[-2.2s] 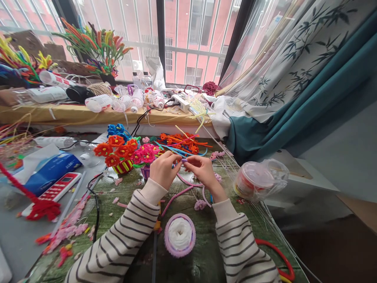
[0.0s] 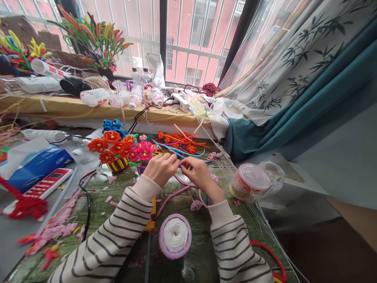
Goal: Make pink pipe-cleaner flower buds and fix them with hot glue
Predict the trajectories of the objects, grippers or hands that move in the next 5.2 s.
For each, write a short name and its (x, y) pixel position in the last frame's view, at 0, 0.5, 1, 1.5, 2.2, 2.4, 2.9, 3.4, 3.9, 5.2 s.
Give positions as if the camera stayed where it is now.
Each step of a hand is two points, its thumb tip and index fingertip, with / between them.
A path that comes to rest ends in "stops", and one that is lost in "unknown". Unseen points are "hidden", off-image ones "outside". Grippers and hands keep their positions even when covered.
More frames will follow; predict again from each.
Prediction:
left hand: (174, 163)/(175, 167) (178, 164)/(173, 169) (170, 160)/(172, 164) (174, 163)/(174, 166) (178, 163)/(174, 169) (177, 162)/(175, 166) (176, 162)/(179, 163) (177, 160)/(179, 162) (180, 160)/(179, 159) (179, 162)/(179, 164)

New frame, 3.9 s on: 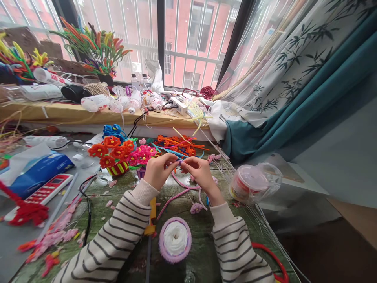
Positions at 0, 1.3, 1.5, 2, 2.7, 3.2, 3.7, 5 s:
left hand: (179, 163)/(178, 162) (179, 165)/(179, 167) stops
right hand: (180, 164)/(182, 167) (178, 169)/(179, 166) (179, 166)/(180, 167) (180, 166)/(182, 169) (183, 165)/(184, 166) (186, 159)/(186, 163) (191, 156)/(192, 157) (190, 158)/(192, 168)

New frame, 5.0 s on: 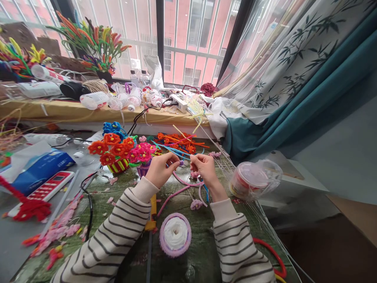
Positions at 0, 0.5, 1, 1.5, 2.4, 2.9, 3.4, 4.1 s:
left hand: (182, 163)/(180, 166) (182, 163)/(179, 165) (181, 163)/(180, 166) (182, 163)/(179, 165) (180, 159)/(178, 163) (181, 158)/(178, 163) (180, 158)/(178, 162) (176, 156)/(174, 161)
right hand: (190, 155)/(192, 165) (183, 162)/(182, 161) (180, 162)/(180, 164) (182, 161)/(182, 162) (187, 158)/(187, 162) (182, 163)/(181, 159) (197, 151)/(196, 156) (198, 150)/(198, 155)

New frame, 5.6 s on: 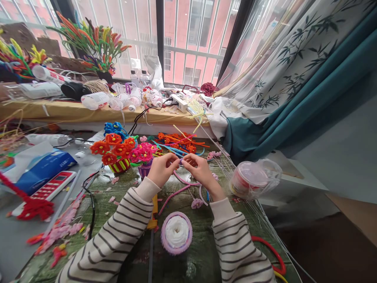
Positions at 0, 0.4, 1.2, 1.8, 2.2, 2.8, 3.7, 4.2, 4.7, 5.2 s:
small purple pipe-cleaner bud: (181, 160) (181, 162) (181, 162) (198, 151) (191, 155) (183, 156) (186, 157) (191, 155) (187, 156) (184, 159)
long pink pipe cleaner: (176, 192) (176, 192) (176, 192) (176, 192) (184, 190) (177, 175) (181, 170) (184, 164) stops
left hand: (182, 161)/(180, 165) (181, 165)/(180, 167) (179, 166)/(180, 166) (172, 180)/(173, 183) (176, 194)/(176, 197) (182, 168)/(179, 171) (178, 175)/(177, 179) (181, 169)/(180, 173) stops
right hand: (181, 163)/(183, 165) (181, 164)/(183, 167) (181, 165)/(182, 167) (198, 151)/(201, 156) (190, 157)/(193, 159) (184, 158)/(184, 159) (186, 158)/(187, 161) (191, 155)/(191, 158) (188, 157)/(188, 159) (185, 159)/(185, 161)

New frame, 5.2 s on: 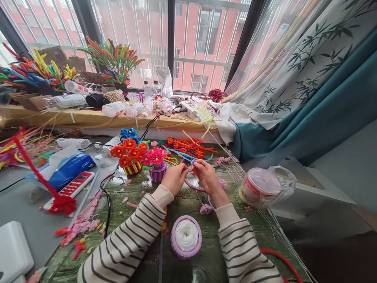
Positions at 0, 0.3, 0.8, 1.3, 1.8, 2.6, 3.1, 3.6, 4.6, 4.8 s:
small purple pipe-cleaner bud: (193, 163) (195, 161) (204, 158) (195, 164) (190, 167) (192, 166) (194, 165) (195, 165) hidden hidden
left hand: (188, 171)/(188, 175) (189, 168)/(188, 174) (186, 168)/(187, 169) (189, 166)/(185, 169) (189, 170)/(186, 171) (190, 168)/(187, 173) (185, 164)/(181, 172) (184, 165)/(181, 173) (189, 166)/(187, 169) (188, 164)/(186, 167)
right hand: (194, 163)/(194, 165) (196, 162)/(196, 163) (204, 159)/(208, 159) (194, 166)/(196, 166) (188, 169)/(189, 171) (189, 171)/(189, 170) (193, 167)/(194, 167) (194, 167)/(194, 167) (188, 167)/(189, 170) (185, 169)/(185, 172)

